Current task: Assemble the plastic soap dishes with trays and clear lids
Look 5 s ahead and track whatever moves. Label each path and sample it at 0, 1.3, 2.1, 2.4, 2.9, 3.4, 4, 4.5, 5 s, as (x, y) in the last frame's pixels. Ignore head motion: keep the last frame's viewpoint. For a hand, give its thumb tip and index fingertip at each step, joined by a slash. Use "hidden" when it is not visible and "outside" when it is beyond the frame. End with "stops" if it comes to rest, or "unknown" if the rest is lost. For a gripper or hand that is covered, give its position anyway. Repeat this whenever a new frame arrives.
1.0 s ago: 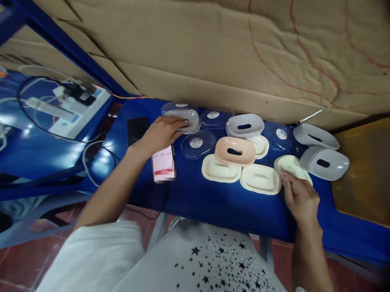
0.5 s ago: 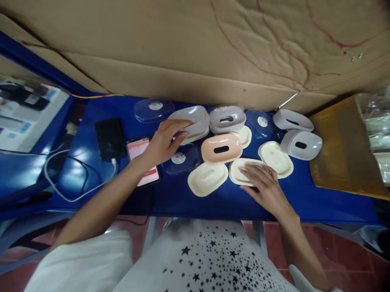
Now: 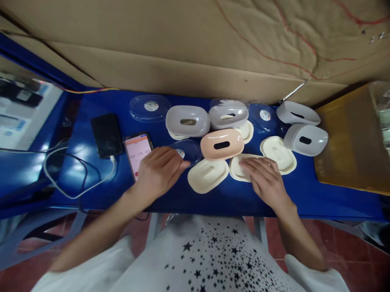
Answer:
peach soap dish body: (222, 144) (209, 165) (211, 168) (203, 168) (203, 170) (192, 157) (177, 143) stops
gray soap dish body: (306, 140) (306, 140) (306, 140) (306, 140) (306, 140) (306, 140) (306, 140) (293, 143) (232, 170)
cream soap dish tray: (249, 168) (251, 173) (251, 173) (251, 173) (251, 173) (250, 172) (227, 172) (219, 171) hidden
cream soap dish tray: (278, 155) (278, 155) (278, 155) (278, 155) (278, 155) (278, 155) (275, 152) (258, 158) (258, 158)
clear lid with sticker: (183, 152) (183, 152) (185, 147) (196, 155) (202, 169) (192, 157) (176, 142) stops
left hand: (190, 165)/(185, 168) (208, 184)/(203, 165) (184, 160)/(182, 142) (196, 171)/(193, 150) (202, 189)/(203, 164) (191, 173)/(194, 152) (218, 185)/(222, 179) (210, 184)/(218, 170) (219, 185)/(222, 159)
right hand: (250, 172)/(237, 160) (225, 178)/(210, 172) (224, 182)/(210, 176) (224, 180)/(217, 167) (230, 178)/(209, 172) (231, 179)/(223, 165) (269, 168)/(267, 157) (286, 159)/(285, 146) (232, 186)/(222, 176)

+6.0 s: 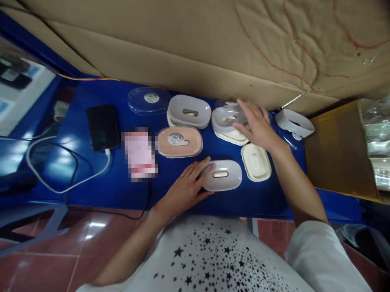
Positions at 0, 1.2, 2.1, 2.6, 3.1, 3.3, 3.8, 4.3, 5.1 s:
gray soap dish body: (229, 119) (229, 119) (229, 119) (229, 119) (229, 119) (229, 119) (229, 119) (229, 119) (239, 176)
gray soap dish body: (221, 175) (219, 165) (213, 160) (213, 158) (215, 156) (215, 156) (216, 155) (213, 146) (213, 146)
cream soap dish tray: (256, 162) (256, 162) (247, 172) (246, 173) (246, 173) (246, 173) (246, 173) (238, 185) (233, 162)
clear lid with sticker: (233, 107) (219, 165) (212, 161) (212, 159) (215, 157) (215, 157) (216, 155) (213, 146) (213, 146)
left hand: (211, 190)/(216, 166) (212, 183)/(212, 150) (207, 176)/(210, 158) (209, 173)/(208, 155) (212, 172)/(211, 154) (211, 172)/(212, 154) (211, 169)/(213, 151) (225, 196)/(236, 188) (220, 195)/(226, 174)
right hand: (235, 122)/(238, 101) (235, 179)/(221, 170) (248, 189)/(240, 176) (232, 167)/(233, 145) (231, 168)/(233, 144) (231, 168)/(235, 143) (231, 167)/(237, 144) (246, 163)/(243, 146) (244, 195)/(237, 187)

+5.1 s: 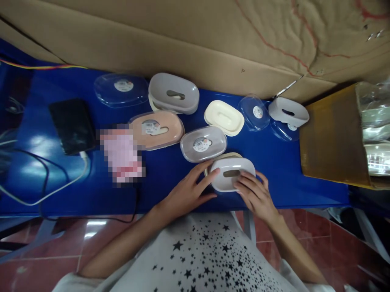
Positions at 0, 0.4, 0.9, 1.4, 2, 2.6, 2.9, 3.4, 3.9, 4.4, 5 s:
gray soap dish body: (232, 174) (225, 169) (216, 178) (228, 181) (226, 187) (244, 166) (256, 143) stops
gray soap dish body: (289, 113) (289, 113) (289, 113) (289, 113) (289, 113) (289, 113) (289, 113) (312, 118) (225, 180) (221, 177) (227, 181)
cream soap dish tray: (224, 118) (224, 118) (224, 118) (224, 118) (224, 118) (281, 174) (266, 186) (224, 181) hidden hidden hidden
clear lid with sticker: (254, 113) (254, 113) (255, 117) (229, 182) (227, 188) (246, 166) (259, 142) stops
clear lid with sticker: (286, 130) (286, 130) (286, 130) (286, 130) (286, 130) (286, 130) (286, 130) (286, 130) (286, 130) (286, 130) (288, 169)
left hand: (214, 192)/(219, 171) (215, 190)/(216, 172) (208, 194)/(208, 179) (216, 198)/(221, 162) (211, 201)/(222, 176) (238, 178)/(249, 154) (242, 186)/(260, 178) (205, 192)/(214, 185) (210, 191)/(222, 172) (210, 191)/(218, 171) (212, 195)/(218, 172)
right hand: (239, 190)/(231, 183) (237, 183)/(224, 178) (245, 133)/(256, 117) (236, 200)/(229, 189) (247, 159)/(240, 141) (274, 193)/(276, 182) (269, 202)/(267, 193) (296, 137)/(299, 123) (228, 196)/(218, 192) (253, 182)/(248, 171) (278, 178)/(291, 165)

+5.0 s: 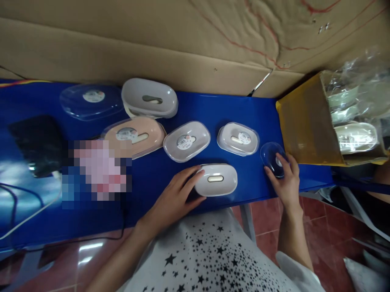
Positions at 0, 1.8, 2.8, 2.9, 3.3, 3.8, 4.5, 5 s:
gray soap dish body: (150, 98) (161, 101) (193, 153) (205, 179) (216, 171) (214, 176) (204, 176) (201, 173)
gray soap dish body: (216, 179) (246, 136) stops
cream soap dish tray: (132, 112) (140, 109) (177, 156) (181, 160) (197, 181) (193, 176) hidden hidden
clear lid with sticker: (274, 159) (251, 133) stops
clear lid with sticker: (91, 101) (91, 101) (91, 101) (91, 101) (91, 101) (91, 101) (91, 101) (76, 99)
right hand: (266, 169)/(276, 155) (177, 115)/(169, 90) (209, 172)/(198, 146) (217, 190)/(210, 170) (227, 187)/(223, 170) (226, 189)/(221, 176) (216, 189)/(200, 190) (207, 188)/(192, 185)

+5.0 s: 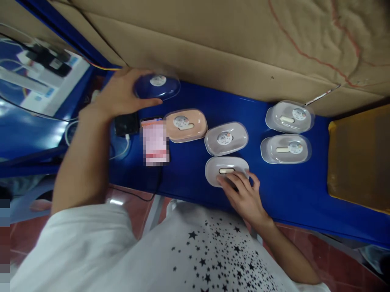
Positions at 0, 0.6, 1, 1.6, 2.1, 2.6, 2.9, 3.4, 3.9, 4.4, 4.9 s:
gray soap dish body: (227, 171) (230, 173) (233, 171) (233, 172) (224, 173) (252, 170) (255, 168) (255, 168) (255, 168) (255, 168) (251, 172)
gray soap dish body: (226, 139) (226, 139) (226, 139) (226, 139) (226, 139) (226, 139) (226, 139) (226, 139) (240, 133) (261, 115) (261, 115)
gray soap dish body: (284, 149) (284, 149) (284, 149) (284, 149) (284, 149) (290, 158) (300, 157) (297, 160) (315, 153) (334, 152) (334, 152)
clear lid with sticker: (184, 124) (184, 124) (184, 124) (184, 124) (184, 124) (184, 124) (184, 124) (184, 124) (184, 124) (184, 124) (184, 108)
clear lid with sticker: (225, 139) (225, 139) (225, 139) (225, 139) (225, 139) (225, 139) (231, 136) (240, 115) (234, 95) stops
clear lid with sticker: (291, 148) (291, 148) (291, 148) (291, 148) (291, 148) (297, 159) (306, 156) (319, 146) hidden hidden hidden
clear lid with sticker: (157, 85) (230, 173) (236, 171) (234, 173) (225, 173) (255, 171) (258, 169) (258, 169) (258, 169) (264, 169) (289, 145)
left hand: (163, 102)/(152, 75) (229, 193)/(226, 160) (218, 186)/(213, 155) (219, 186)/(219, 158) (215, 189)/(218, 166) (244, 187)/(249, 165) (225, 153)/(235, 138) (234, 133)/(237, 120) (235, 145)/(239, 137) (228, 132)/(237, 120) (198, 121)/(198, 114)
right hand: (229, 187)/(217, 179) (242, 195)/(250, 174) (246, 187)/(251, 168) (243, 189)/(242, 174) (242, 190)/(244, 171) (283, 170)/(294, 153) (296, 168)/(306, 149) (292, 170)/(292, 157) (300, 166)/(302, 151) (255, 183)/(258, 163) (250, 184)/(252, 167)

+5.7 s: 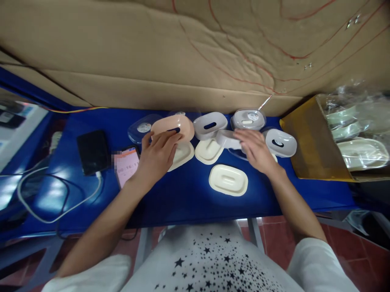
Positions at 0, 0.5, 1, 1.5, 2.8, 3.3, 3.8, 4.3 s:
gray soap dish body: (233, 140) (228, 160) (228, 160) (228, 160) (255, 151) (259, 139) stops
gray soap dish body: (248, 121) (248, 121) (248, 121) (244, 130) (239, 121) stops
cream soap dish tray: (180, 155) (180, 155) (180, 155) (180, 155) (180, 155) (180, 155) (162, 168) (162, 173)
cream soap dish tray: (229, 180) (229, 180) (229, 180) (229, 180) (204, 187) stops
clear lid with sticker: (250, 118) (250, 118) (257, 118) (259, 120) (259, 120) (259, 120) (259, 120) hidden
clear lid with sticker: (241, 152) (241, 152) (241, 152) (241, 152) (241, 152) (236, 166) (235, 168) (234, 165)
left hand: (176, 146)/(183, 137) (200, 177)/(210, 167) (208, 186)/(220, 178) (187, 177)/(196, 166) (188, 194)/(194, 184) (183, 188)/(186, 178) (179, 184)/(182, 169) (173, 185)/(175, 176)
right hand: (241, 144)/(231, 136) (253, 119)/(243, 114) (259, 129)/(258, 117) (244, 139)/(241, 131) (257, 168)/(258, 154) (237, 184)/(230, 170) (256, 165)/(251, 155) (195, 162)/(179, 153)

